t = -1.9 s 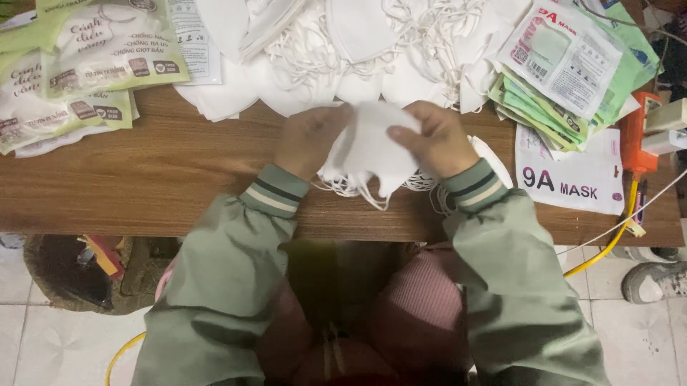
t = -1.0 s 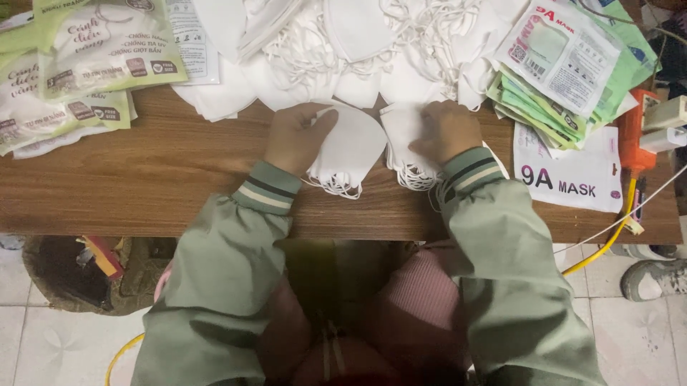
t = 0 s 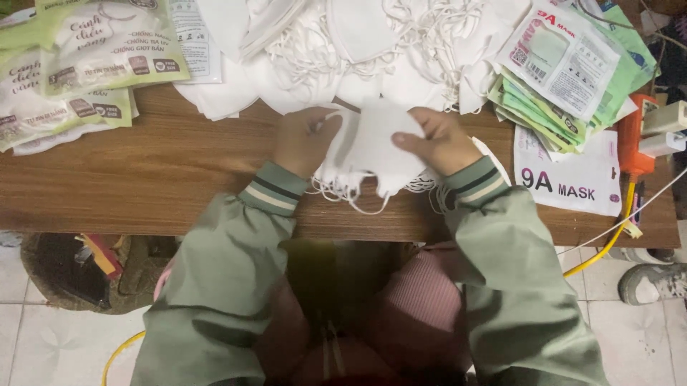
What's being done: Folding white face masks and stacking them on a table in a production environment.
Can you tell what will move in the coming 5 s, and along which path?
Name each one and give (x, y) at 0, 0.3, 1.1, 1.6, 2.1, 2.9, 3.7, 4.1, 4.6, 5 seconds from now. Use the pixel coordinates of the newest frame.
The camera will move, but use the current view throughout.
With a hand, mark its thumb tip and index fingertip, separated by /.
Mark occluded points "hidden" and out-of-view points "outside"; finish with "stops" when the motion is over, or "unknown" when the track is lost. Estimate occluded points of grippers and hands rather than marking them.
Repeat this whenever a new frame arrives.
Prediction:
stack of white face masks: (337, 152) (342, 163) (341, 153) (342, 153) (340, 151) (347, 154) (346, 155) (341, 154) (350, 174) (349, 165)
white face mask: (386, 145) (368, 153) (347, 144) (347, 145) hidden hidden hidden hidden hidden hidden
white face mask: hidden hidden (407, 139) (405, 137) (400, 140) (353, 148) (351, 149) hidden hidden hidden
white face mask: hidden hidden hidden hidden hidden (408, 135) (409, 136) (399, 144) (368, 164) (353, 154)
left hand: (344, 112)/(342, 110) (354, 116)/(351, 116) (336, 113)/(334, 113) (333, 114)/(333, 114) (339, 116)/(330, 115) (338, 118)/(333, 118) (336, 118)/(335, 117) (336, 119)/(341, 98) (358, 128)/(351, 123) (334, 121)/(336, 118)
right hand: (392, 136)/(388, 131) (373, 144)/(373, 139) (409, 140)/(416, 111) (418, 143)/(422, 124) (405, 124)/(410, 114) (406, 132)/(410, 111) (429, 115)/(429, 109) (413, 112)/(413, 113) (382, 130)/(382, 128) (414, 138)/(418, 120)

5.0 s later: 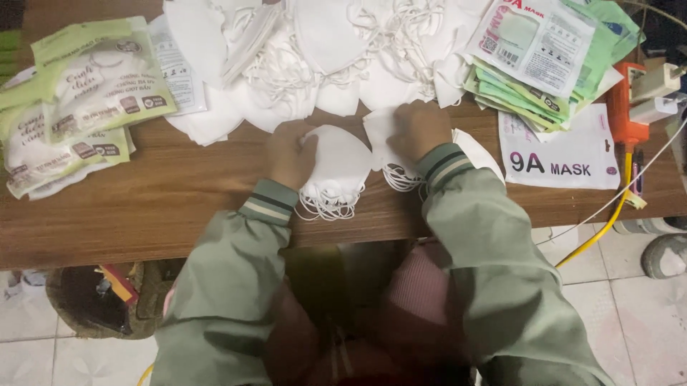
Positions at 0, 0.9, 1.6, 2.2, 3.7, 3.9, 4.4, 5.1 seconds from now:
white face mask: (386, 137) (357, 153) (333, 141) (337, 142) hidden hidden hidden hidden
white face mask: hidden hidden (388, 134) (391, 132) (339, 151) (337, 152) (337, 151) hidden
white face mask: hidden hidden hidden hidden (386, 137) (387, 138) (390, 143) (357, 155)
left hand: (315, 132)/(317, 129) (328, 123)/(329, 116) (305, 119)/(308, 104) (304, 127)/(318, 112) (318, 122)/(322, 119) (320, 123)/(323, 121) (315, 126)/(320, 122) (324, 129)/(324, 126)
right hand: (396, 137)/(398, 119) (370, 134)/(366, 128) (389, 131)/(396, 106) (397, 141)/(405, 108) (394, 138)/(396, 105) (396, 132)/(395, 109) (402, 122)/(398, 110) (371, 127)/(369, 121)

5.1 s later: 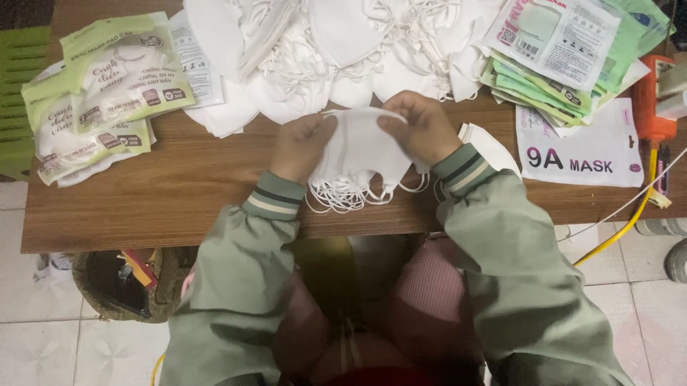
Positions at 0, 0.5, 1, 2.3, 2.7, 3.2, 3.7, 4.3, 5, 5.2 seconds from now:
stack of white face masks: (337, 163) (346, 155) (345, 153) (346, 164) (345, 158) (343, 152) (350, 158) (345, 160) stops
white face mask: (367, 147) (352, 144) (352, 142) hidden hidden hidden hidden hidden hidden hidden
white face mask: hidden (401, 145) (402, 140) (360, 151) (352, 145) hidden hidden hidden hidden hidden
white face mask: hidden hidden hidden hidden (407, 138) (407, 116) (357, 149) (349, 153) (347, 149) hidden
white face mask: hidden hidden hidden hidden hidden hidden hidden (461, 159) (451, 144) (425, 141)
left hand: (336, 121)/(336, 118) (331, 124)/(330, 123) (330, 118)/(334, 117) (347, 124)/(338, 111) (332, 128)/(344, 117) (333, 116)/(333, 113) (346, 122)/(341, 119) (335, 125)/(333, 120) (321, 117)/(326, 115) (336, 119)/(331, 116)
right hand: (382, 119)/(379, 114) (386, 115)/(386, 110) (406, 135)/(411, 118) (370, 133)/(372, 124) (405, 139)/(418, 112) (407, 121)/(415, 106) (391, 138)/(394, 117) (450, 161)/(472, 130) (459, 114)/(459, 108) (429, 116)/(432, 104)

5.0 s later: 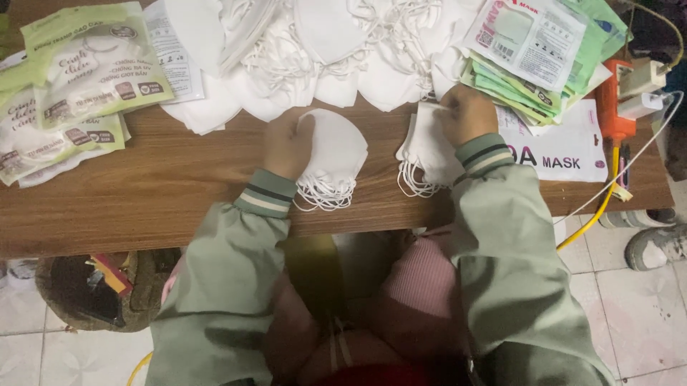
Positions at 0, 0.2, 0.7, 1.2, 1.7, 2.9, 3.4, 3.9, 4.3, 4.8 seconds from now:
stack of white face masks: (331, 153) (332, 151) (336, 166) (336, 153) (335, 152) (336, 152) (332, 157) (330, 160) (320, 154) (349, 167)
white face mask: (435, 142) (413, 137) (355, 158) (342, 145) (341, 143) hidden hidden hidden hidden hidden
white face mask: hidden hidden hidden (426, 144) (429, 143) (340, 144) (337, 149) (335, 153) hidden hidden
white face mask: hidden hidden hidden hidden hidden (417, 147) (417, 147) (429, 140) (406, 152) (363, 163)
left hand: (309, 113)/(313, 111) (324, 115)/(318, 112) (338, 125)/(340, 128) (319, 116)/(316, 115) (314, 116)/(313, 115) (322, 112)/(323, 107) (313, 124)/(316, 117) (297, 125)/(305, 117) (304, 119)/(301, 119) (350, 128)/(351, 128)
right hand: (442, 112)/(442, 106) (416, 113)/(419, 101) (352, 134)/(354, 125) (416, 129)/(423, 109) (441, 128)/(442, 117) (439, 126)/(436, 127) (440, 129)/(437, 127) (453, 112)/(453, 110) (408, 123)/(412, 113) (352, 141)/(355, 134)

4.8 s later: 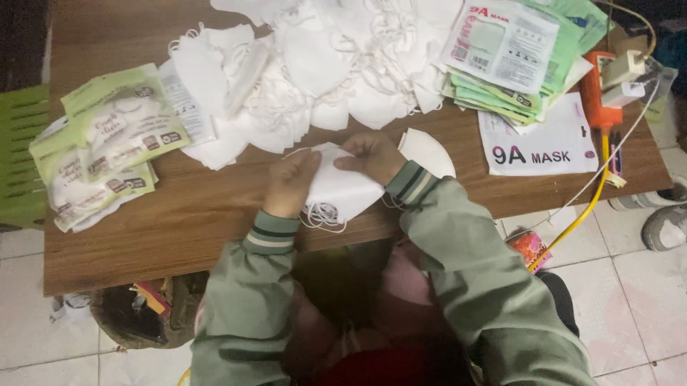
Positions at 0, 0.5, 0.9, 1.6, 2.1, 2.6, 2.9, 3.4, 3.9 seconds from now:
stack of white face masks: (335, 188) (310, 163) (315, 166) (315, 169) (315, 171) (317, 174) (315, 173) (315, 180) (322, 180)
white face mask: (346, 182) (312, 150) (318, 156) (318, 161) (318, 162) (319, 165) (317, 164) hidden hidden
white face mask: hidden (385, 147) (385, 147) (382, 143) (380, 140) (381, 138) (381, 131) (330, 161) (326, 165)
left hand: (329, 156)/(329, 154) (277, 142)/(278, 132) (284, 145)/(285, 131) (284, 148)/(290, 140) (288, 149)/(295, 142) (292, 151)/(297, 145) (288, 148)/(294, 142) (300, 149)/(307, 144) (307, 158)/(314, 163)
right hand: (333, 165)/(334, 157) (382, 144)/(391, 120) (374, 150)/(384, 121) (379, 145)/(386, 120) (385, 141)/(391, 122) (392, 131)/(393, 119) (390, 111)/(392, 107) (339, 148)/(341, 142) (328, 151)/(331, 149)

